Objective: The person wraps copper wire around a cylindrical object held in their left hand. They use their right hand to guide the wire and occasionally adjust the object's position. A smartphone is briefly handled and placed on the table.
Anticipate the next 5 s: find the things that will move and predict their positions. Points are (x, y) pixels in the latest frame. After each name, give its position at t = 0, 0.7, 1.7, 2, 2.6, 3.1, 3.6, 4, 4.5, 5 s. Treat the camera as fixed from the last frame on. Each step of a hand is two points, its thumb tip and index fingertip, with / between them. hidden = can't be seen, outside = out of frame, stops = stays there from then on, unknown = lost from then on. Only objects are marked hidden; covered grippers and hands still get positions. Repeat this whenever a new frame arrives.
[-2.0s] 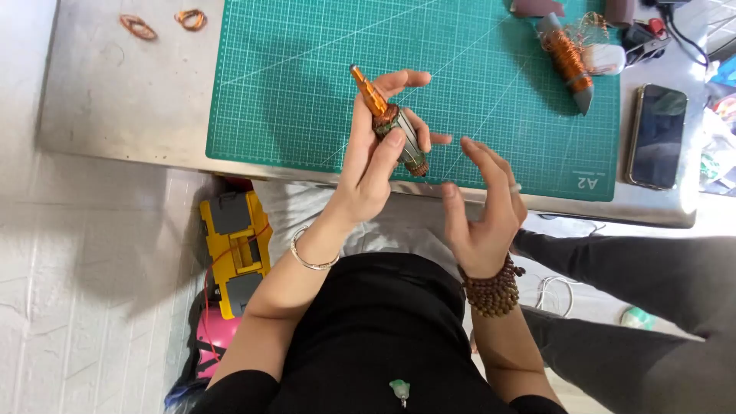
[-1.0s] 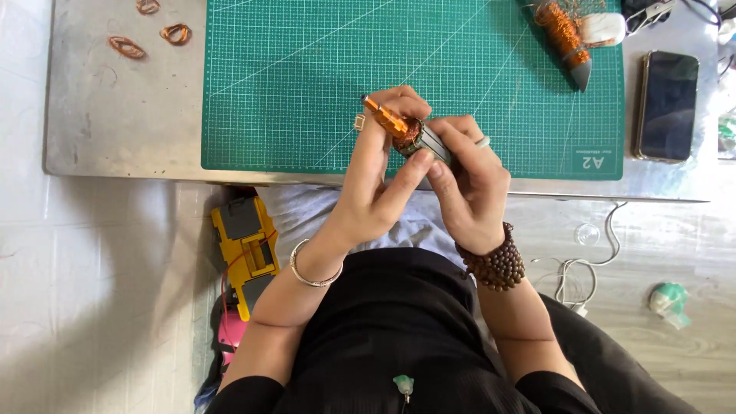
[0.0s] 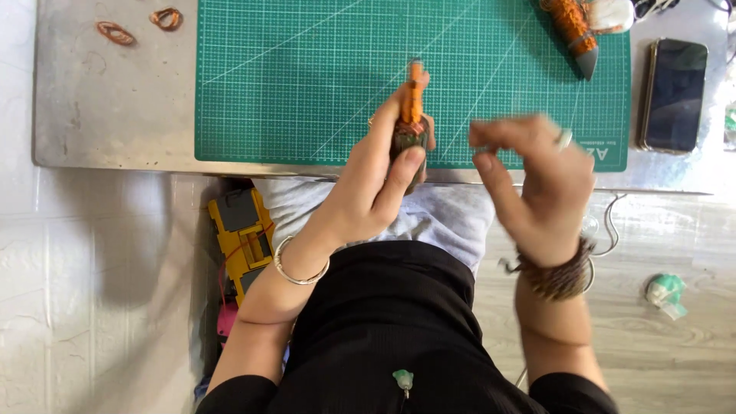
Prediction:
motor armature with copper-wrapped shaft: (411, 136) (441, 146) (406, 141) (406, 133) (387, 102) (383, 105) (398, 119) stops
left hand: (420, 148)/(422, 75) (438, 182)/(445, 108) (410, 152)/(417, 76) (401, 131)/(403, 53) (371, 86)/(393, 47) (366, 96)/(381, 61) (384, 110)/(397, 97) (377, 110)/(410, 79) (393, 110)/(409, 68) (388, 114)/(399, 70)
right hand: (478, 146)/(477, 131) (435, 160)/(474, 95) (413, 204)/(417, 230) (412, 196)/(415, 224) (397, 225)/(371, 227) (403, 179)/(398, 187) (394, 197)/(413, 221) (414, 182)/(432, 202) (423, 169)/(436, 201) (414, 163)/(433, 202)

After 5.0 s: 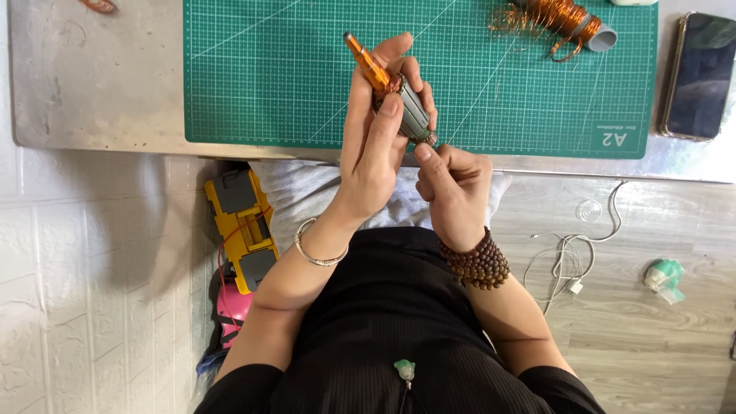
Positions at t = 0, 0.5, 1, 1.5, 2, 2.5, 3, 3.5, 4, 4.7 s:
motor armature with copper-wrapped shaft: (405, 103) (399, 101) (392, 98) (412, 110) (456, 129) (460, 196) (435, 127) (428, 116) (422, 111) (422, 120)
left hand: (396, 95)/(409, 44) (386, 88)/(396, 38) (370, 83)/(387, 41) (395, 97)/(410, 70) (447, 126)/(450, 99) (458, 225)/(480, 170) (433, 152)/(446, 108) (415, 142)/(435, 98) (403, 125)/(432, 96) (403, 137)/(431, 81)
right hand: (422, 148)/(441, 191) (435, 157)/(445, 186) (438, 161)/(439, 176) (447, 158)/(448, 165) (507, 159)/(510, 170) (523, 206)/(541, 203) (537, 176)/(524, 194) (448, 143)/(457, 133) (433, 153)/(464, 165) (428, 165)/(470, 165)

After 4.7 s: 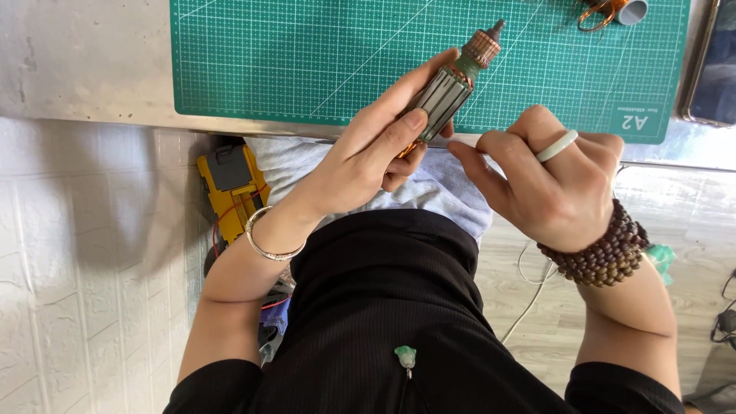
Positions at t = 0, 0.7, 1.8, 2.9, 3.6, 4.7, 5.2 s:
motor armature with copper-wrapped shaft: (444, 95) (446, 102) (416, 123) (394, 123) (380, 127) (386, 126) (387, 133)
left hand: (423, 114)/(454, 51) (428, 130)/(455, 63) (430, 140)/(439, 97) (399, 133)/(401, 113) (387, 136)/(386, 122) (392, 129)/(398, 119) (397, 136)/(401, 124)
right hand: (445, 146)/(490, 148) (445, 127)/(493, 118) (477, 113)/(492, 98) (470, 158)/(464, 157) (556, 91)/(553, 95) (525, 157)/(531, 141) (451, 139)/(441, 121)

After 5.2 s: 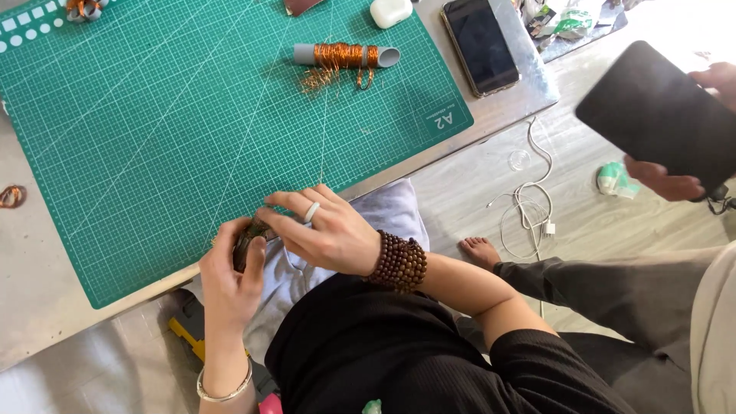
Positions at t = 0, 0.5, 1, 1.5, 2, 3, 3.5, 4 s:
motor armature with copper-wrapped shaft: (250, 239) (261, 242) (263, 247) (265, 241) (272, 240) (257, 237) (274, 241) (288, 257)
left hand: (255, 238)/(260, 225) (273, 243)/(266, 222) (275, 252)/(271, 230) (268, 239)/(286, 217) (277, 239)/(289, 225) (264, 230)/(277, 222) (294, 238)/(289, 226) (308, 254)/(305, 236)
right hand: (278, 225)/(264, 217) (289, 227)/(291, 227) (294, 213)/(294, 217) (291, 215)/(296, 219) (297, 214)/(302, 218) (306, 227)/(306, 234) (334, 209)/(334, 207) (336, 181)/(338, 190)

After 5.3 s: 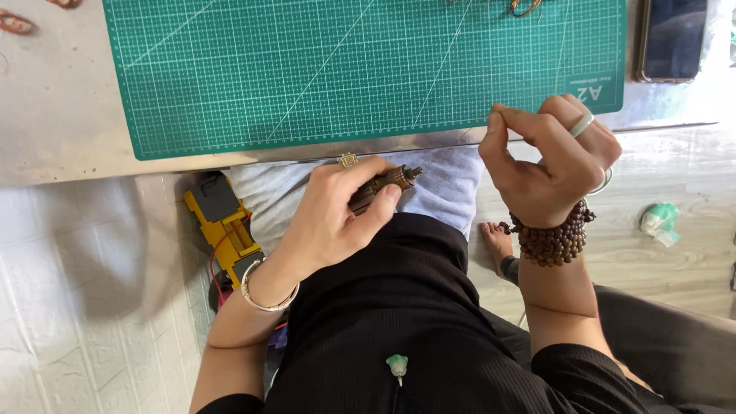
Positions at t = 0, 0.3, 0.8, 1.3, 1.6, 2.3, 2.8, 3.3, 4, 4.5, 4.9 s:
motor armature with copper-wrapped shaft: (379, 187) (374, 186) (370, 181) (376, 192) (383, 205) (378, 187) (362, 154) (378, 144) (383, 153) (384, 151) (388, 149)
left hand: (398, 188)/(398, 187) (395, 186)/(380, 200) (389, 179)/(374, 170) (399, 196)/(385, 187) (404, 214)/(392, 203) (392, 193)/(396, 188) (372, 156)/(390, 158) (374, 134)/(403, 121) (378, 138)/(411, 123) (382, 137)/(406, 103) (395, 158)/(402, 94)
right hand: (499, 105)/(496, 116) (498, 108)/(494, 115) (415, 173)/(415, 152) (412, 239)/(403, 244) (417, 190)/(414, 190) (426, 178)/(417, 164) (432, 165)/(425, 154) (410, 182)/(385, 164) (414, 177)/(398, 156) (416, 170)/(402, 152) (419, 170)/(406, 152)

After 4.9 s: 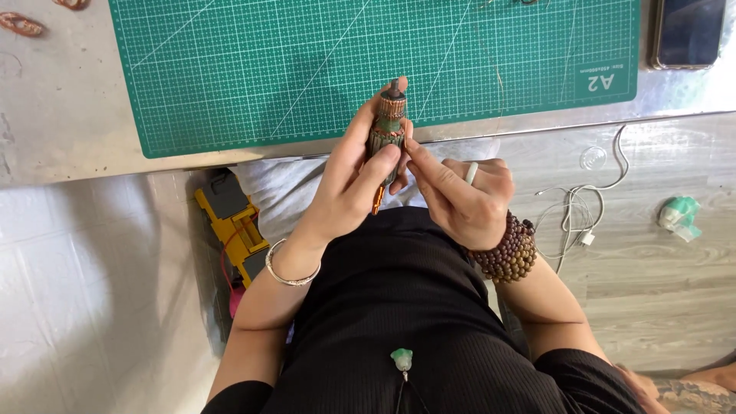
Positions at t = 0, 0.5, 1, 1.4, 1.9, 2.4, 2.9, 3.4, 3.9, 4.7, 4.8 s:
motor armature with copper-wrapped shaft: (388, 140) (381, 128) (388, 156) (390, 150) (391, 150) (391, 150) (381, 148) (393, 141) (391, 141) (382, 133) (385, 144)
left hand: (394, 149)/(402, 85) (385, 134)/(398, 89) (397, 162)/(414, 131) (403, 156)/(416, 131) (407, 154)/(422, 131) (408, 155)/(415, 127) (400, 148)/(401, 142) (402, 140)/(390, 122) (403, 152)/(400, 120) (397, 146)/(395, 111) (403, 155)/(403, 125)
right hand: (420, 162)/(406, 143) (412, 179)/(396, 158) (508, 129)/(481, 96) (420, 134)/(478, 33) (413, 130)/outside (441, 103)/(495, 43) (449, 146)/(473, 95) (478, 185)/(496, 127) (423, 152)/(422, 169) (422, 209)/(400, 209) (431, 175)/(420, 149)

